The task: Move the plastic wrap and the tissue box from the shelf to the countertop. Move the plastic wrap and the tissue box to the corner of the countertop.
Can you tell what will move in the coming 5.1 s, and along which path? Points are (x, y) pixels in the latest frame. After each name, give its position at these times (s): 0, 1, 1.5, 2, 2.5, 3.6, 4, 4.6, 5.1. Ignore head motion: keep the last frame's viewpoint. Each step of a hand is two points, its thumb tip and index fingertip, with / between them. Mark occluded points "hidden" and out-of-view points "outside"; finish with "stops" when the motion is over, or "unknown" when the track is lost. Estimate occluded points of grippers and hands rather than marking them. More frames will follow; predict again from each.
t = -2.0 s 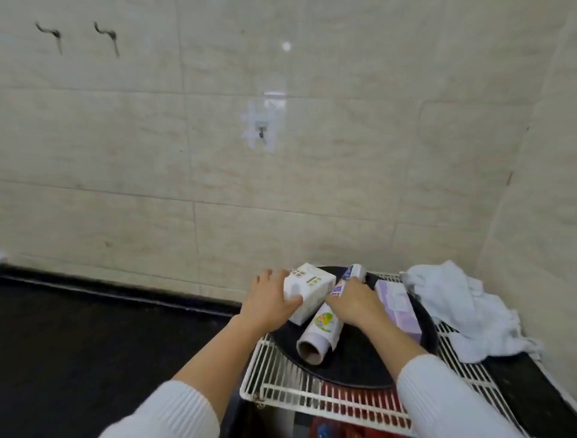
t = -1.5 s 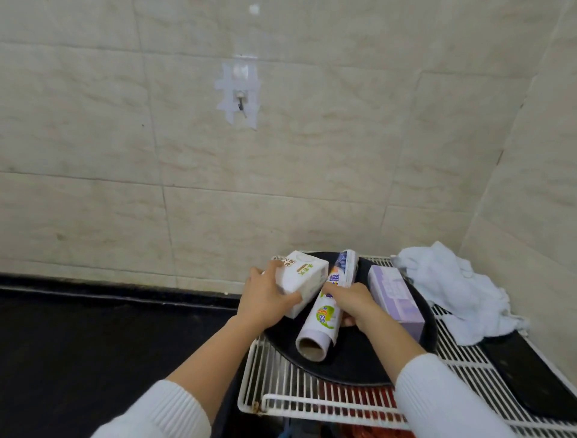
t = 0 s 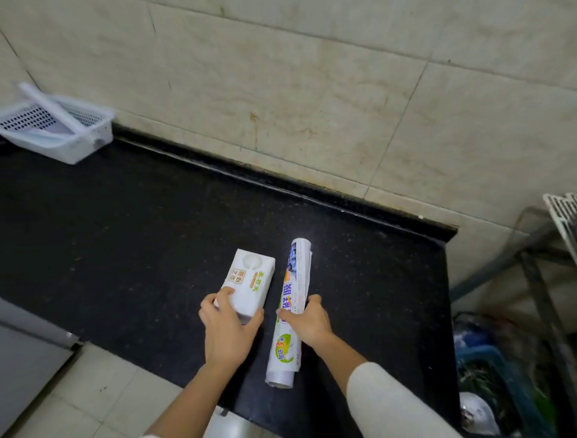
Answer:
white rectangular tissue pack: (247, 283) hidden hidden (246, 288) (246, 288) (242, 278) (134, 248) outside outside
thick plastic wrap roll: (290, 312) (320, 281) (320, 281) (320, 281) (320, 281) (274, 305) (178, 261) outside outside
printed plastic wrap sleeve: (289, 312) (320, 281) (320, 281) (320, 281) (320, 281) (273, 305) (177, 261) outside outside
lavender cardboard box: outside outside outside (558, 236) (334, 289) (327, 303) stops
left hand: (260, 311)/(231, 291) outside outside (470, 265)/(449, 240) (209, 297)/(202, 280) (257, 308)/(244, 269) (135, 262)/(126, 235) outside outside
right hand: (276, 311)/(301, 305) outside outside (562, 250)/(572, 226) (327, 304)/(353, 289) (266, 302)/(281, 306) (179, 262)/(185, 266) outside/(7, 242) outside

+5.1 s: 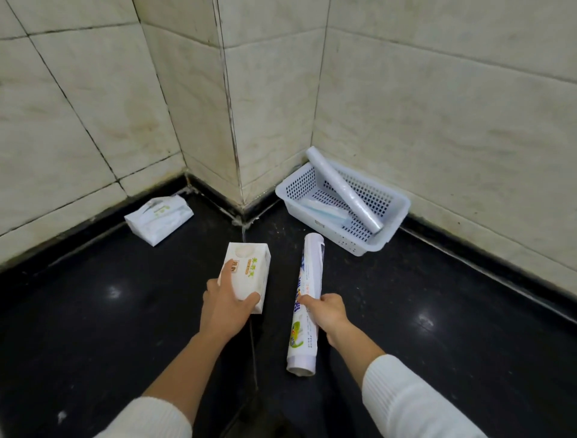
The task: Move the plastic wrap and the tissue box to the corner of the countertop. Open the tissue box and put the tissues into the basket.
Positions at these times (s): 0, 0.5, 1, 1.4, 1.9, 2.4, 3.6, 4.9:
white rectangular tissue pack: (246, 275) (209, 242) (198, 223) (192, 229) stops
thick plastic wrap roll: (307, 303) (259, 263) (246, 251) (296, 285) stops
printed plastic wrap sleeve: (307, 303) (254, 259) (238, 244) (290, 281) stops
lavender cardboard box: outside outside outside outside outside outside (361, 333) (317, 248)
left hand: (255, 292)/(228, 259) (213, 262)/(196, 227) (209, 247)/(196, 217) (337, 303)/(334, 278) outside outside (330, 324)/(365, 291) (307, 275)/(301, 238)
right hand: (297, 299)/(305, 304) (270, 282)/(295, 282) (269, 280)/(293, 285) (366, 314)/(375, 324) outside outside (348, 331)/(360, 317) (363, 240)/(355, 241)

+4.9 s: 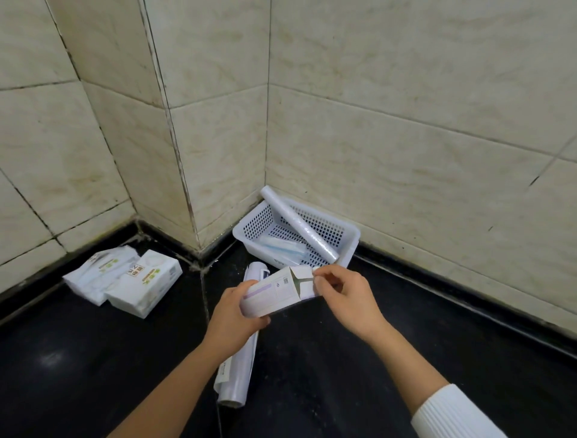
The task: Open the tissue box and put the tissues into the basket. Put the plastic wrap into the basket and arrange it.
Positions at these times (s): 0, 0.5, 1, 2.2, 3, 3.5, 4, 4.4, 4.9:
thick plastic wrap roll: (242, 352) (242, 352) (242, 352) (242, 352) (242, 352) (242, 352) (242, 352) (242, 352) (230, 326)
printed plastic wrap sleeve: (229, 363) (229, 363) (229, 363) (229, 363) (229, 363) (229, 363) (229, 363) (229, 363) (223, 328)
lavender cardboard box: (275, 292) (281, 290) (281, 296) (277, 294) (326, 347) (331, 348) stops
bundle of clear zip bags: hidden (312, 287) (318, 295) (324, 318) (363, 245) (331, 243) (292, 261) (293, 255) (271, 248)
left hand: (269, 319)/(260, 281) (273, 317)/(266, 279) (273, 323)/(271, 284) (255, 299)/(265, 267) (292, 343)/(309, 310) (303, 290)/(295, 256) (281, 263)/(267, 241) (253, 251)/(246, 233) (234, 355)/(228, 337)
right hand: (317, 279)/(310, 282) (323, 298)/(317, 287) (312, 306)/(308, 277) (309, 321)/(317, 322) (360, 255)/(355, 257) (336, 250)/(341, 261) (307, 270)/(304, 253) (302, 249)/(302, 240) (247, 332)/(248, 322)

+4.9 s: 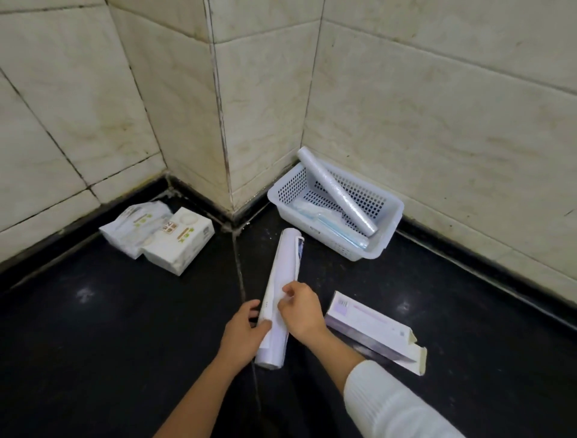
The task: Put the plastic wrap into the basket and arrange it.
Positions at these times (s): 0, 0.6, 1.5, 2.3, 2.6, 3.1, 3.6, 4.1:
white rectangular tissue pack: (179, 239) (179, 239) (179, 239) (179, 239) (179, 239) (179, 240) (169, 232) (156, 222)
thick plastic wrap roll: (279, 298) (293, 294) (321, 183) (332, 200) stops
printed plastic wrap sleeve: (273, 300) (265, 304) (276, 269) stops
crumpled opened white tissue pack: (135, 227) (135, 227) (135, 227) (135, 227) (135, 227) (144, 225) (134, 187) (133, 199)
left hand: (270, 321)/(262, 302) (251, 315)/(258, 317) (299, 209)/(286, 193) (268, 199)/(256, 180) (173, 230)/(160, 213) (135, 237)/(121, 222) (107, 195)/(109, 202) (103, 203)/(104, 207)
right hand: (283, 299)/(284, 290) (291, 293)/(291, 303) (336, 211)/(343, 198) (301, 202)/(304, 191) (223, 240)/(226, 233) (184, 264)/(184, 229) (160, 240)/(164, 217) (149, 221)/(144, 203)

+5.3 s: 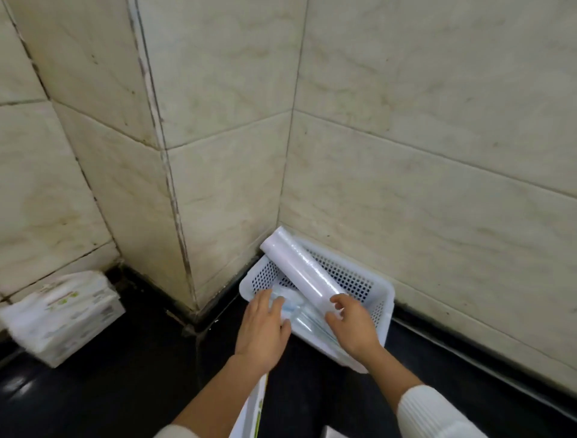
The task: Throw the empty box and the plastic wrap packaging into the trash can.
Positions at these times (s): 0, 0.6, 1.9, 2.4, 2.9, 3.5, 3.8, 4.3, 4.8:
thick plastic wrap roll: (305, 279) (301, 277) (315, 254) (320, 260) stops
lavender cardboard box: (334, 433) (334, 433) (334, 433) (334, 433) (334, 433) (334, 433) (334, 433) (334, 433) outside
bundle of clear zip bags: (314, 327) (314, 327) (314, 327) (310, 324) (338, 290) (296, 312) (301, 319) (308, 321) (308, 321)
small bundle of clear zip bags: (288, 299) (288, 299) (288, 299) (296, 305) (324, 332) (274, 303) (285, 317) (294, 299) (294, 299)
left hand: (289, 316)/(282, 293) (291, 308)/(287, 296) (286, 281)/(288, 262) (282, 296)/(297, 282) (304, 326)/(316, 320) (265, 281)/(272, 269) (274, 296)/(280, 294) (281, 328)/(284, 308) outside/(243, 431)
right hand: (327, 312)/(331, 297) (310, 300)/(321, 284) (327, 274)/(326, 270) (322, 338)/(321, 315) (332, 293)/(342, 293) (285, 311)/(293, 304) (293, 312)/(292, 293) (337, 336)/(336, 327) outside

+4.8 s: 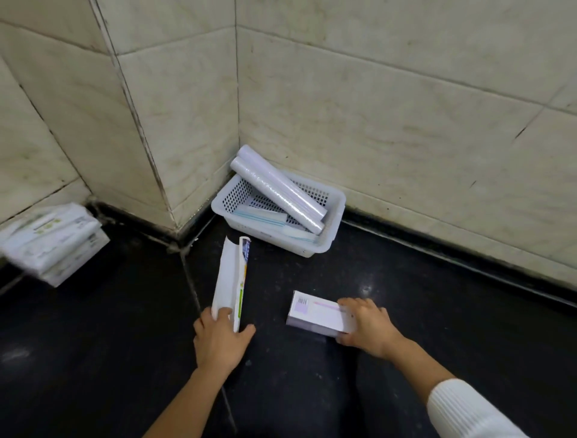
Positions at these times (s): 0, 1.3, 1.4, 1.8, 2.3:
right hand: (337, 337)/(337, 302) outside unknown

